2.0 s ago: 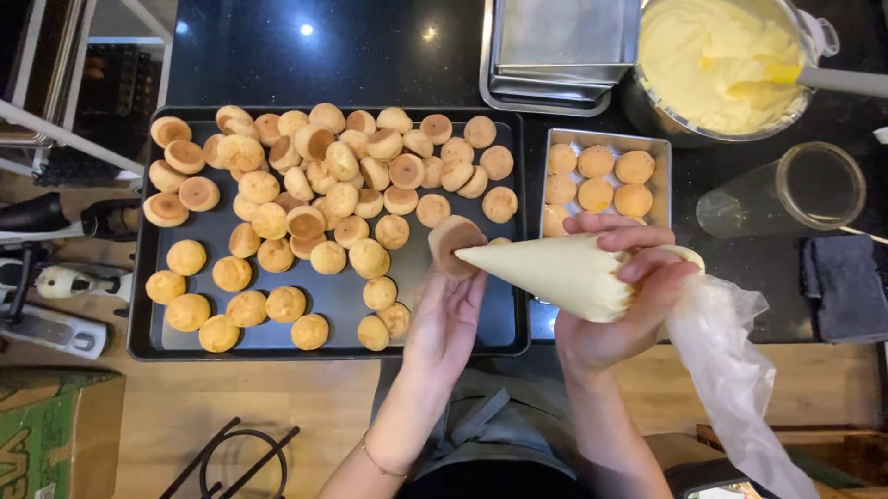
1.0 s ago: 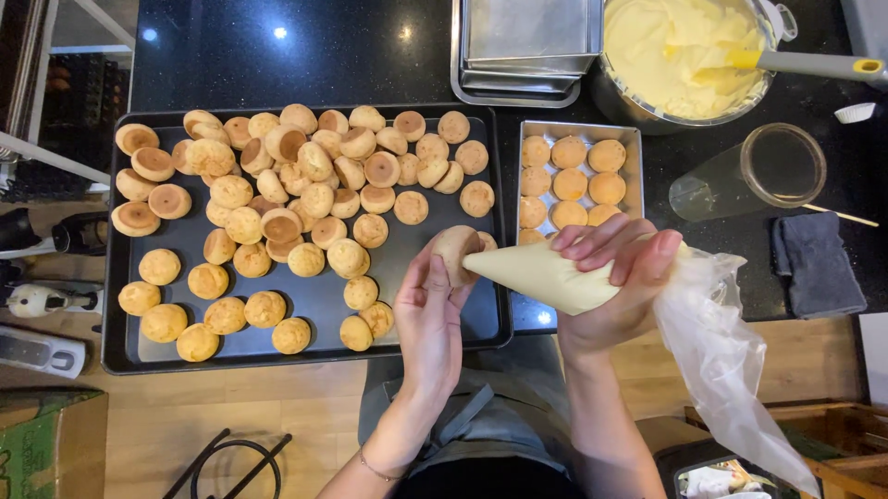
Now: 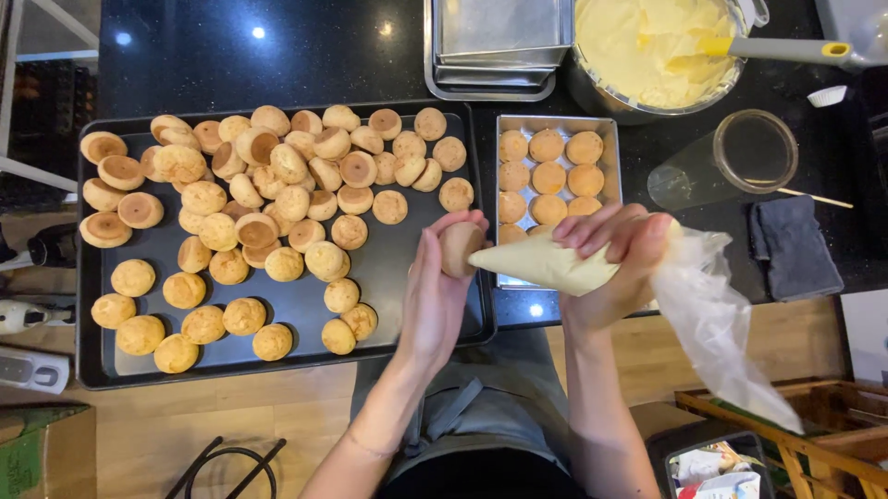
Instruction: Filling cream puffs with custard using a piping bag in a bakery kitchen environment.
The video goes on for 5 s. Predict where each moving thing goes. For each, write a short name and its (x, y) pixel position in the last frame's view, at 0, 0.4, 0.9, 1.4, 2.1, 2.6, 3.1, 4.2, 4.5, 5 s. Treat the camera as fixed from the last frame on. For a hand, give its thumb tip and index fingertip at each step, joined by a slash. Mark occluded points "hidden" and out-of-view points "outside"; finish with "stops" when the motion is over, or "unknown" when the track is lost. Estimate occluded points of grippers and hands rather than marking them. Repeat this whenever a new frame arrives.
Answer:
piping bag of custard: (583, 263) (592, 266) (597, 254) (704, 284) (763, 289) (773, 246) (776, 273) (734, 326) stops
cream puff: (462, 248) (484, 245) (486, 231) (504, 232) (538, 100) (543, 87) (510, 134) hidden hidden hidden
cream puff: hidden hidden hidden (578, 242) (578, 242) (578, 242) (578, 242) (568, 246) (567, 253) (572, 272)
left hand: (428, 234)/(465, 215) (450, 225)/(484, 218) (450, 213)/(489, 203) (471, 206)/(517, 210) (516, 92)/(516, 95) (540, 89)/(511, 84) (478, 133)/(488, 131) (569, 256)/(550, 240) (567, 264)/(545, 246) (520, 254)/(504, 253)
right hand: (671, 229)/(611, 259) (668, 232)/(620, 254) (658, 219)/(618, 244) (810, 252)/(754, 263) (865, 272)/(812, 280) (872, 210)/(822, 228) (883, 246)/(833, 262) (835, 310)/(785, 318) stops

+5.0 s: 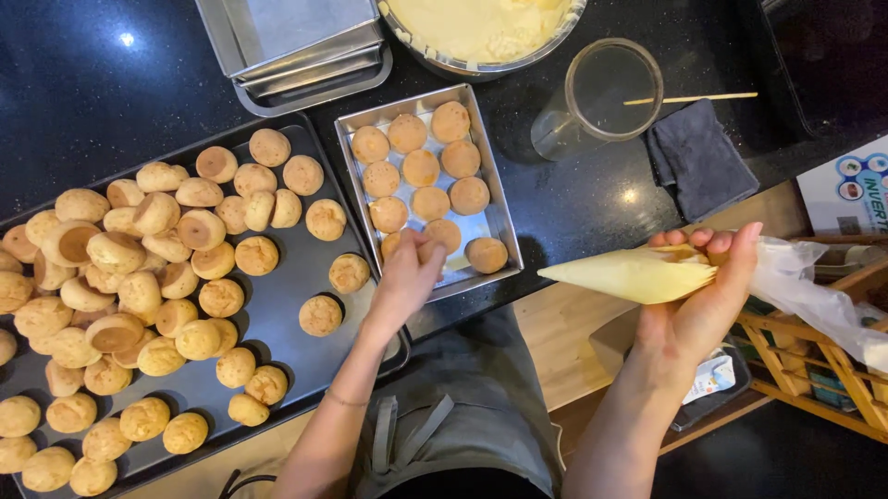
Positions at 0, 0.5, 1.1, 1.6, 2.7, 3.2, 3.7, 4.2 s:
piping bag of custard: (669, 274) (668, 272) (654, 269) (613, 240) (428, 307) (420, 297) (423, 288) (405, 279)
cream puff: (255, 255) (255, 255) (255, 255) (255, 255) (308, 302) (314, 293) (302, 293) (310, 286)
cream puff: (441, 236) (461, 233) stops
left hand: (442, 245)/(428, 246) (466, 259)/(436, 241) (411, 255)/(418, 239) (335, 256)/(327, 236) (291, 317)/(313, 309) (296, 310)/(315, 274) (281, 312)/(301, 262) (267, 270)/(318, 243)
right hand: (767, 237)/(721, 255) (770, 235)/(722, 252) (754, 229)/(708, 247) (692, 191)/(650, 223) (549, 306)/(476, 280) (530, 278)/(471, 283) (533, 265)/(479, 267) (480, 257)/(442, 252)

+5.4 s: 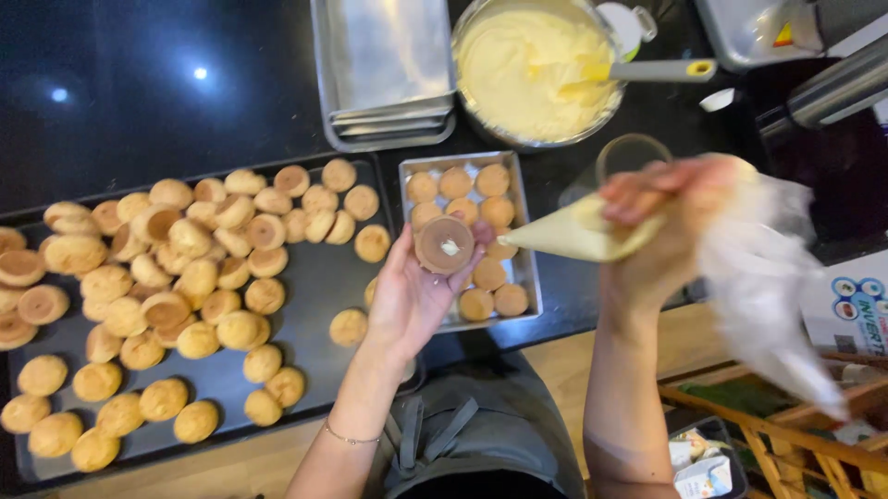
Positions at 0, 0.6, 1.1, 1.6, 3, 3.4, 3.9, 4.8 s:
piping bag of custard: (610, 229) (744, 192) (759, 169) (706, 180) (551, 180) (667, 122) (657, 131) (781, 202)
cream puff: (444, 244) (471, 148) (508, 158) (427, 315) (439, 328) stops
cream puff: (424, 246) (424, 246) (424, 246) (424, 246) (424, 246) (424, 246) (424, 246) (436, 270)
left hand: (408, 223)/(461, 213) (486, 146)/(456, 128) (522, 171)/(511, 139) (444, 324)/(428, 294) (292, 352)/(288, 337) (406, 345)/(420, 344) (447, 334)/(461, 336) (440, 284)/(434, 276)
right hand: (729, 182)/(669, 198) (881, 152)/(812, 169) outside/(827, 141) (808, 126)/(769, 148) (534, 171)/(539, 177) (745, 78)/(716, 89) (702, 106)/(690, 106) (844, 191)/(817, 211)

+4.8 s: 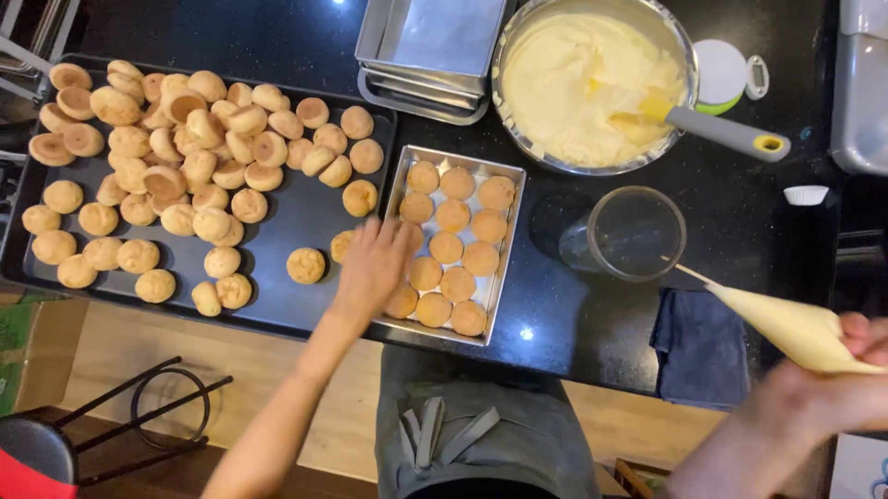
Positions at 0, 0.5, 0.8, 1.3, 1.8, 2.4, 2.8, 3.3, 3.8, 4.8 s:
piping bag of custard: (826, 341) (743, 336) (744, 331) (743, 326) (739, 320) (731, 310) (707, 298) (507, 288) (571, 250) (594, 326)
cream puff: (411, 237) hidden hidden hidden hidden (399, 255) (399, 255) hidden hidden hidden
left hand: (409, 251)/(409, 241) (407, 240)/(401, 239) (411, 239)/(406, 240) (430, 220)/(414, 226) (450, 213)/(436, 203) (400, 207)/(410, 190) (409, 199)/(399, 162) (560, 10)/(558, 98) (607, 126)/(603, 150) (442, 271)/(433, 240)
right hand: outside/(862, 370) (877, 339)/(825, 338) (882, 331)/(829, 331) (880, 322)/(822, 324) (883, 313)/(819, 311) (870, 299)/(809, 301) (793, 253)/(799, 228) (567, 187)/(540, 240) (607, 203)/(612, 150) (650, 299)/(623, 296)

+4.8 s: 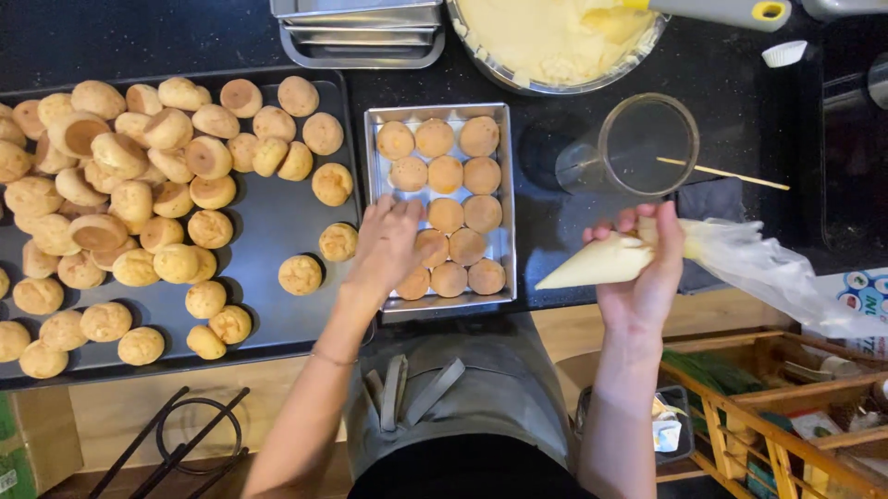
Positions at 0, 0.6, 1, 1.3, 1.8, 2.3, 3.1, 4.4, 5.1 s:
piping bag of custard: (624, 256) (595, 260) (558, 265) (509, 268) (580, 267) (598, 279) (585, 270) stops
cream puff: (431, 248) (437, 245) (435, 234) (488, 226) (594, 225) (612, 234) (594, 221) (593, 212) (595, 211)
cream puff: (445, 215) (445, 215) (445, 215) (448, 213) (451, 209) (442, 212) (438, 229) (437, 240) (441, 243)
left hand: (439, 243)/(419, 212) (444, 264)/(427, 228) (446, 248)/(424, 217) (500, 248)/(472, 190) (454, 201)/(429, 192) (452, 221)/(434, 197) (416, 229)/(415, 213) (439, 245)/(431, 210) (408, 220)/(414, 198)
right hand: (679, 211)/(648, 216) (630, 214)/(604, 220) (577, 221)/(555, 226) (535, 218)/(502, 219) (636, 215)/(574, 190) (659, 226)/(603, 199) (641, 212)/(585, 186) (640, 204)/(586, 179) (643, 202)/(586, 178)

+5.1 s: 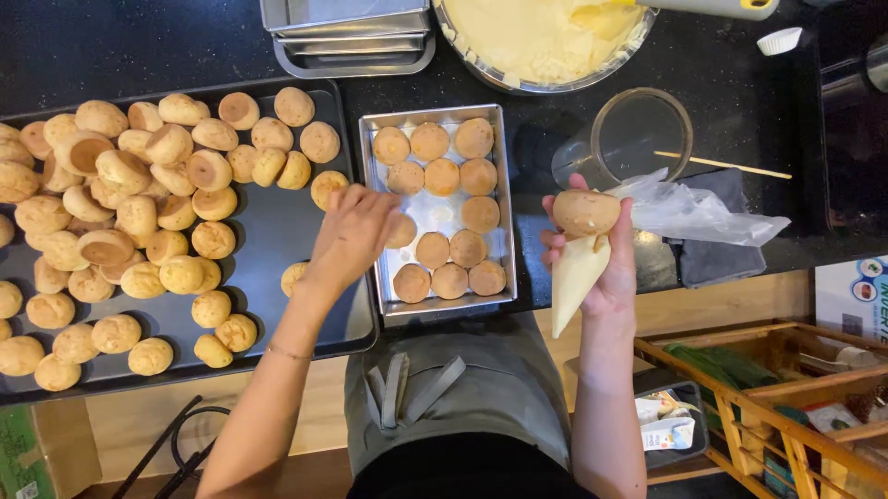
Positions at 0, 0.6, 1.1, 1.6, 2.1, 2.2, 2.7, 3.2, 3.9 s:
piping bag of custard: (580, 263) (563, 257) (562, 258) (554, 262) (505, 268) (522, 256) (602, 244) (590, 206) (476, 192)
cream puff: (586, 211) (560, 207) (560, 211) (544, 215) (444, 215) (433, 207) (450, 210) stops
left hand: (404, 226)/(408, 204) (418, 232)/(400, 222) (416, 244)/(414, 222) (447, 234)/(442, 187) (462, 241)/(446, 191) (456, 228)/(432, 187) (436, 214)/(426, 203) (212, 261)/(201, 260) (195, 145)/(150, 115)
right hand: (633, 200)/(577, 178) (607, 193)/(550, 175) (607, 197)/(551, 179) (589, 195)/(535, 182) (501, 214)/(475, 218) (525, 209)/(499, 207) (647, 195)/(603, 181) (634, 139)/(603, 163) (496, 139)/(484, 155)

